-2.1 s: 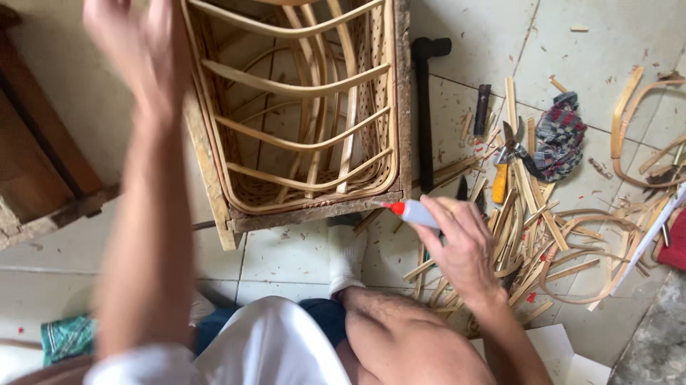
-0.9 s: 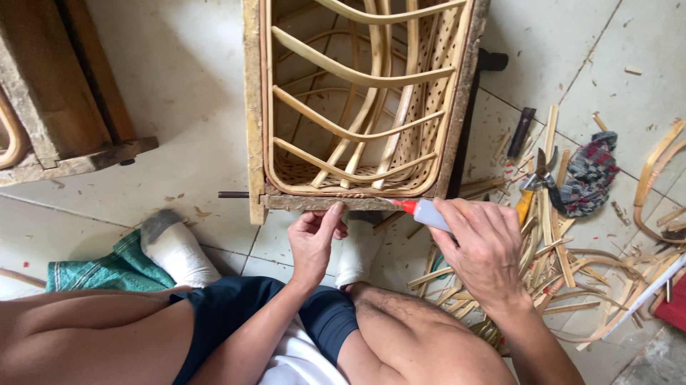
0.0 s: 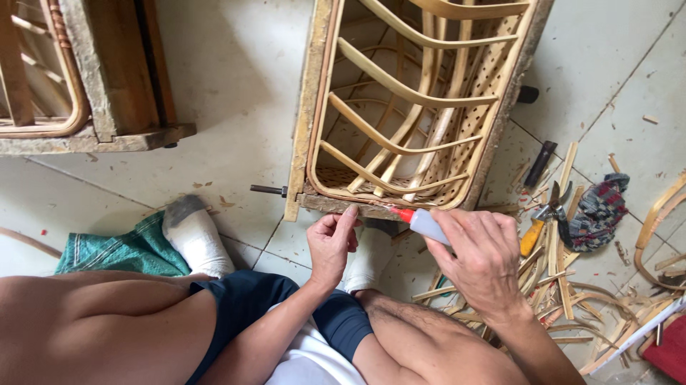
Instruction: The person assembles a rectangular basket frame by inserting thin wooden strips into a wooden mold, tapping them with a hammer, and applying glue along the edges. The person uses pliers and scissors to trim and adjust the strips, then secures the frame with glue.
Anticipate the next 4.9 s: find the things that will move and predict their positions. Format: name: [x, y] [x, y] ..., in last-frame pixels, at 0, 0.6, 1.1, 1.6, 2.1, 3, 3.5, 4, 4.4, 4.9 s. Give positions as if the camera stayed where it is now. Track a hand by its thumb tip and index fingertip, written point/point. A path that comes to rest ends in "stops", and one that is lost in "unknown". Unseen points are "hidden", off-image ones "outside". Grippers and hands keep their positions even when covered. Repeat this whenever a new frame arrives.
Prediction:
white glue bottle with red cap: [426, 225] [400, 216] [386, 212] [368, 151] [327, 127] [338, 73] outside outside outside outside
left hand: [352, 211]/[358, 227] [345, 207]/[352, 220] [340, 206]/[349, 219] [335, 196]/[347, 214] [342, 197]/[353, 216] [338, 200]/[350, 218] [339, 201]/[351, 219] [339, 206]/[351, 220] [339, 207]/[350, 222] [337, 212]/[348, 226]
right hand: [431, 237]/[437, 210] [405, 230]/[409, 204] [392, 226]/[395, 200] [391, 148]/[379, 125] [348, 122]/[327, 101] [358, 58]/[338, 44] outside outside outside outside

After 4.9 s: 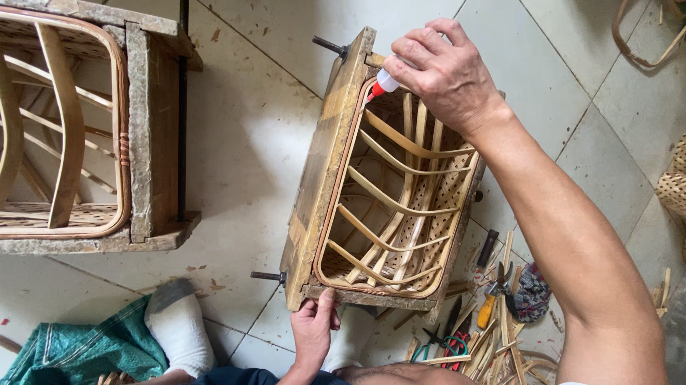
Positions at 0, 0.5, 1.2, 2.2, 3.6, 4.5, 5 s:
white glue bottle with red cap: [386, 80] [430, 64] [437, 94] [490, 128] [470, 191] [463, 236] [454, 248]
left hand: [328, 293]/[336, 306] [324, 295]/[331, 307] [318, 295]/[326, 306] [303, 296]/[312, 307] [297, 295]/[307, 305] [345, 289]/[348, 301] [342, 299]/[342, 307]
right hand: [401, 64]/[395, 61] [440, 58]/[439, 44] [441, 107]/[449, 90] [487, 135]/[500, 120] [478, 191]/[461, 198] [463, 242]/[454, 234] [461, 254]/[447, 248]

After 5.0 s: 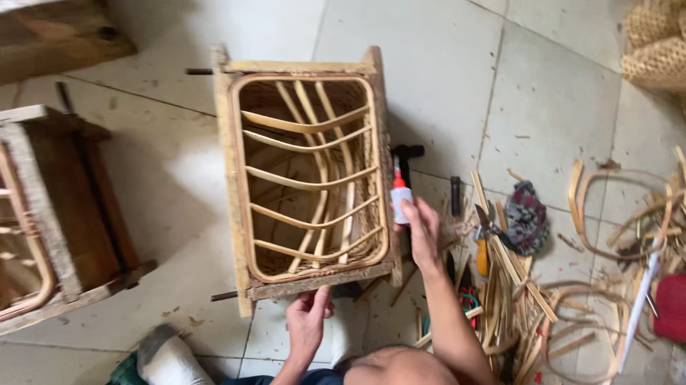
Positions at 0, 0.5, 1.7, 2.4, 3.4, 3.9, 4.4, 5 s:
white glue bottle with red cap: [401, 201] [390, 187] [403, 272] [413, 288] [410, 272] [398, 276] [386, 276] [360, 272]
left hand: [324, 291]/[329, 299] [325, 294]/[328, 296] [330, 294]/[332, 298] [320, 290]/[327, 296] [320, 283]/[327, 293] [318, 283]/[327, 292] stops
right hand: [407, 203]/[397, 203] [395, 183]/[394, 199] [407, 271]/[403, 281] [408, 300]/[415, 279] [419, 283]/[415, 260] [405, 285]/[401, 262] [393, 285]/[388, 263] [372, 281]/[362, 259]

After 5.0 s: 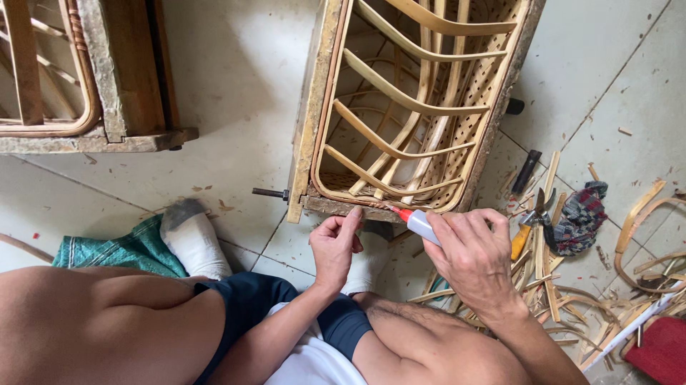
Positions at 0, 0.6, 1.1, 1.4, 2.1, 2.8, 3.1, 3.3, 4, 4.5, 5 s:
white glue bottle with red cap: [420, 225] [409, 222] [386, 216] [374, 210] [339, 121] [365, 41] [381, 3] outside outside outside outside
left hand: [355, 213]/[360, 228] [352, 211]/[357, 226] [345, 209]/[353, 222] [341, 205]/[353, 218] [332, 196]/[348, 214] [335, 193]/[352, 213] [334, 197]/[351, 212] [333, 199]/[349, 215] [333, 208]/[346, 221] [326, 214]/[340, 228] [320, 213]/[333, 229]
right hand: [428, 238]/[431, 213] [417, 234]/[419, 209] [392, 229]/[394, 200] [387, 228]/[384, 199] [360, 113]/[337, 97] [382, 23]/[363, 17] outside outside outside outside outside

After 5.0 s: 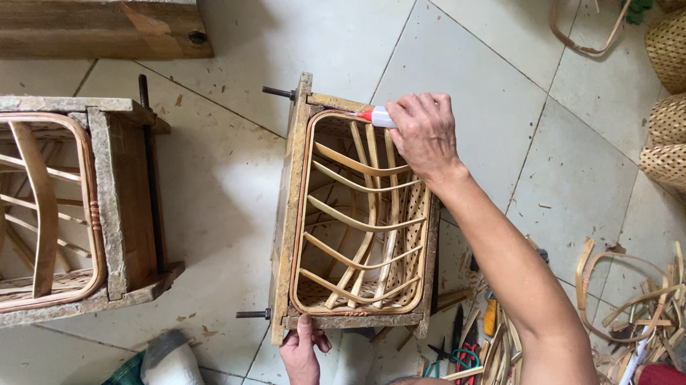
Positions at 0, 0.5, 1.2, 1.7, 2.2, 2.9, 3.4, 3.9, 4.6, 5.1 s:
white glue bottle with red cap: [381, 117] [429, 132] [461, 186] [446, 204] [445, 245] [434, 252] [492, 215] [484, 205] [435, 284] [438, 281]
left hand: [304, 318]/[318, 332] [295, 319]/[311, 333] [282, 327]/[306, 340] [269, 326]/[294, 338] [292, 337]/[308, 348] [279, 346]/[301, 350] [212, 259]/[249, 248] [29, 326]/[7, 299] [81, 305]/[59, 312] unknown
right hand: [391, 125]/[389, 108] [433, 138]/[432, 120] [447, 195]/[445, 189] [433, 199]/[423, 211] [431, 240]/[418, 246] [415, 248]/[404, 258] [469, 207]/[483, 203] [467, 190]/[482, 188] [425, 282]/[416, 283] [436, 274]/[426, 279]

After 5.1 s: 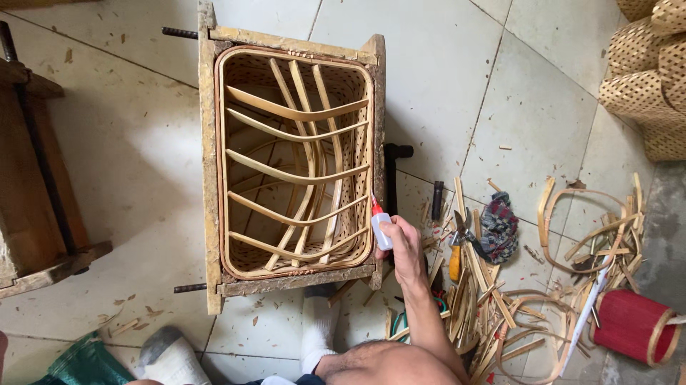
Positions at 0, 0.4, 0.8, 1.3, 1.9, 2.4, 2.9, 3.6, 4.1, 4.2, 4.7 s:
white glue bottle with red cap: [382, 228] [426, 216] [436, 152] [438, 156] [438, 156] [438, 156] [438, 156] [438, 156] [438, 156] [438, 156] hidden
wooden mold holding a rectangular basket: [295, 163] [295, 163] [295, 163] [304, 163] [234, 138] [230, 133] [224, 135] [239, 162] [230, 200] [235, 200] [247, 201]
wooden mold holding a rectangular basket: [30, 182] [30, 182] outside outside outside outside stops
right hand: [388, 224]/[380, 231] [426, 220]/[419, 212] [423, 135]/[439, 129] [421, 215]/[407, 213] [325, 226]/[311, 224] [317, 166]/[316, 151] [287, 61]/[311, 72] [333, 136]/[345, 147] [347, 174]/[359, 193] [356, 167]/[360, 184] [353, 147]/[361, 149]

